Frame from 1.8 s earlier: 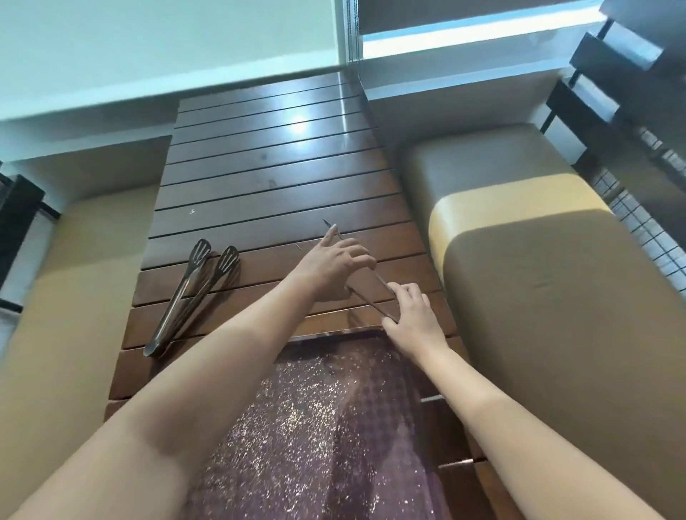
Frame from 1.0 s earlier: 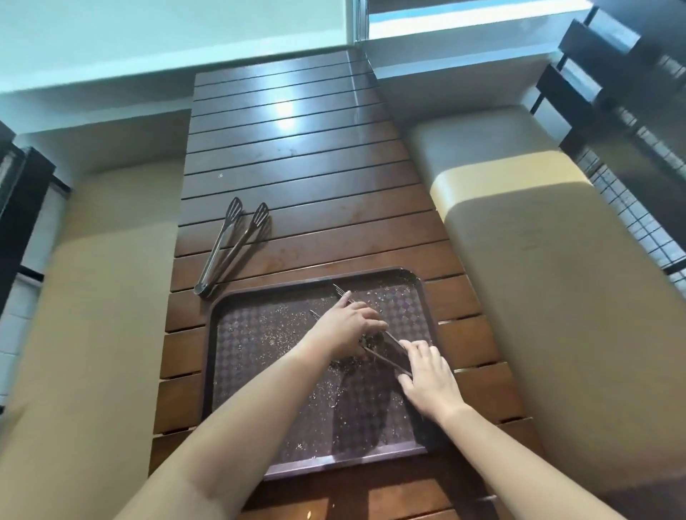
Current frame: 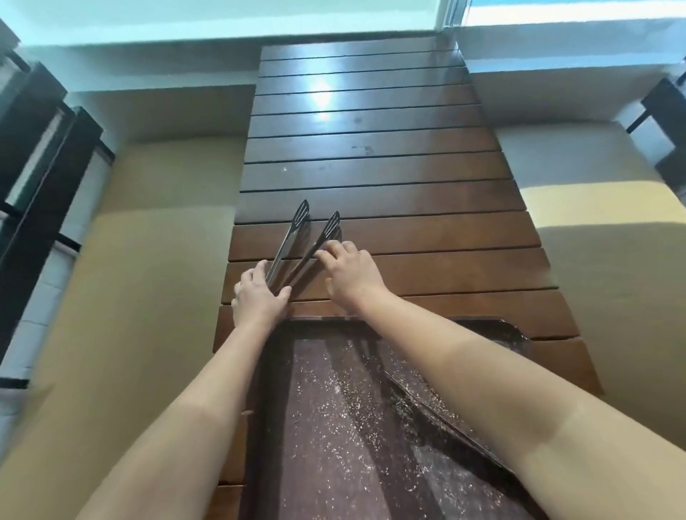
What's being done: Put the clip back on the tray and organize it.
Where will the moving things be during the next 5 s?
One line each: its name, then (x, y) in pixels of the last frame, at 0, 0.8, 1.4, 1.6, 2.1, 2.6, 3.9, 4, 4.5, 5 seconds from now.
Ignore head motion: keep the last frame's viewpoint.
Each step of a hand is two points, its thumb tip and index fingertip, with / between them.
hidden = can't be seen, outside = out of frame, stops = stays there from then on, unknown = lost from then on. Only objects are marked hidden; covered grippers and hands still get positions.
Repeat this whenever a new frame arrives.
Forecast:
metal serving tongs: (296, 255) (296, 307) (329, 430) (317, 433) (342, 419) (336, 427) (351, 448) stops
left hand: (286, 286)/(261, 262) (285, 363)/(261, 340) (313, 511)/(292, 475) (289, 510)/(275, 466) (292, 432)/(264, 392) (329, 433)/(315, 398) (400, 414)/(397, 375) (421, 420)/(432, 376) (446, 417)/(486, 383) (455, 439)/(479, 383)
right hand: (330, 273)/(317, 245) (325, 328)/(324, 337) (377, 480)/(357, 470) (352, 462)/(310, 417) (353, 455)/(362, 401) (360, 477)/(363, 416) (432, 441)/(450, 386) (458, 452)/(483, 390) (522, 466)/(514, 414) (555, 447)/(526, 397)

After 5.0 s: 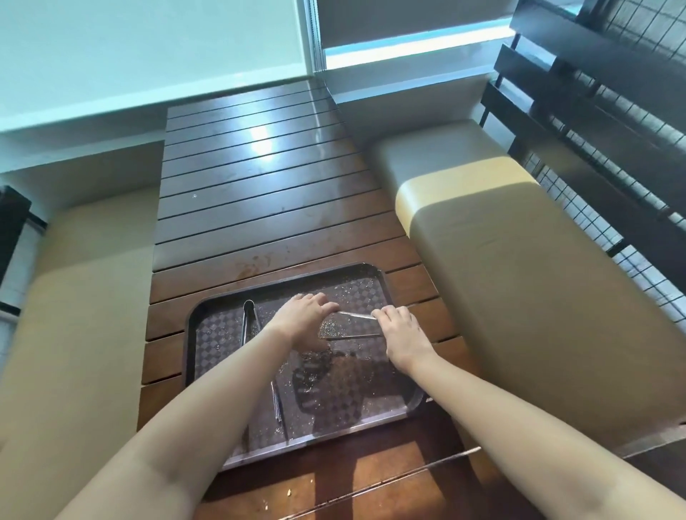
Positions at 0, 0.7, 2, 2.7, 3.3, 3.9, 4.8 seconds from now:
metal serving tongs: (348, 325) (307, 324) (334, 352) (335, 349) stops
left hand: (327, 342)/(341, 302) (316, 331)/(288, 333) (318, 369)/(317, 341) (318, 362)/(315, 342) (237, 392)/(230, 376) (248, 393)/(248, 381) (247, 393)/(247, 375)
right hand: (393, 327)/(373, 302) (322, 349)/(318, 337) (356, 357)/(354, 341) (356, 356)/(356, 343) (272, 389)/(273, 363) (287, 395)/(289, 381) (364, 377)/(357, 341)

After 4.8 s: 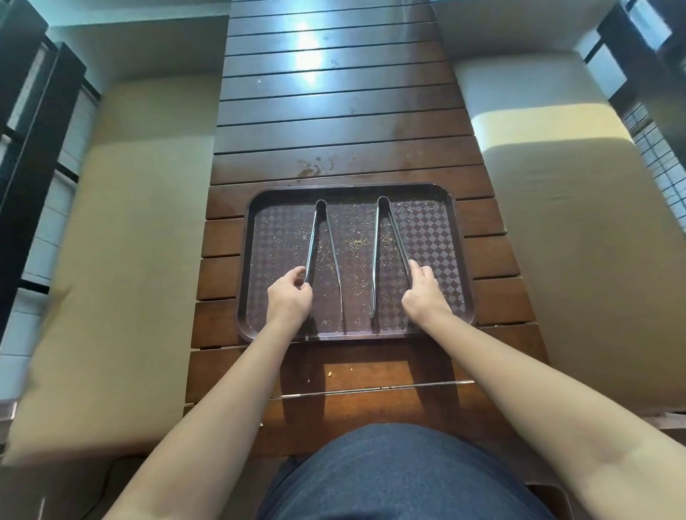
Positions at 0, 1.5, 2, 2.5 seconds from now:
dark brown plastic tray: (354, 259) (354, 259) (355, 257) (355, 218)
left hand: (303, 283)/(302, 267) (261, 279)/(250, 266) (241, 291)/(237, 271) (252, 253)/(246, 236)
right hand: (416, 293)/(413, 259) (442, 268)/(444, 252) (474, 282)/(476, 263) (469, 238)/(471, 222)

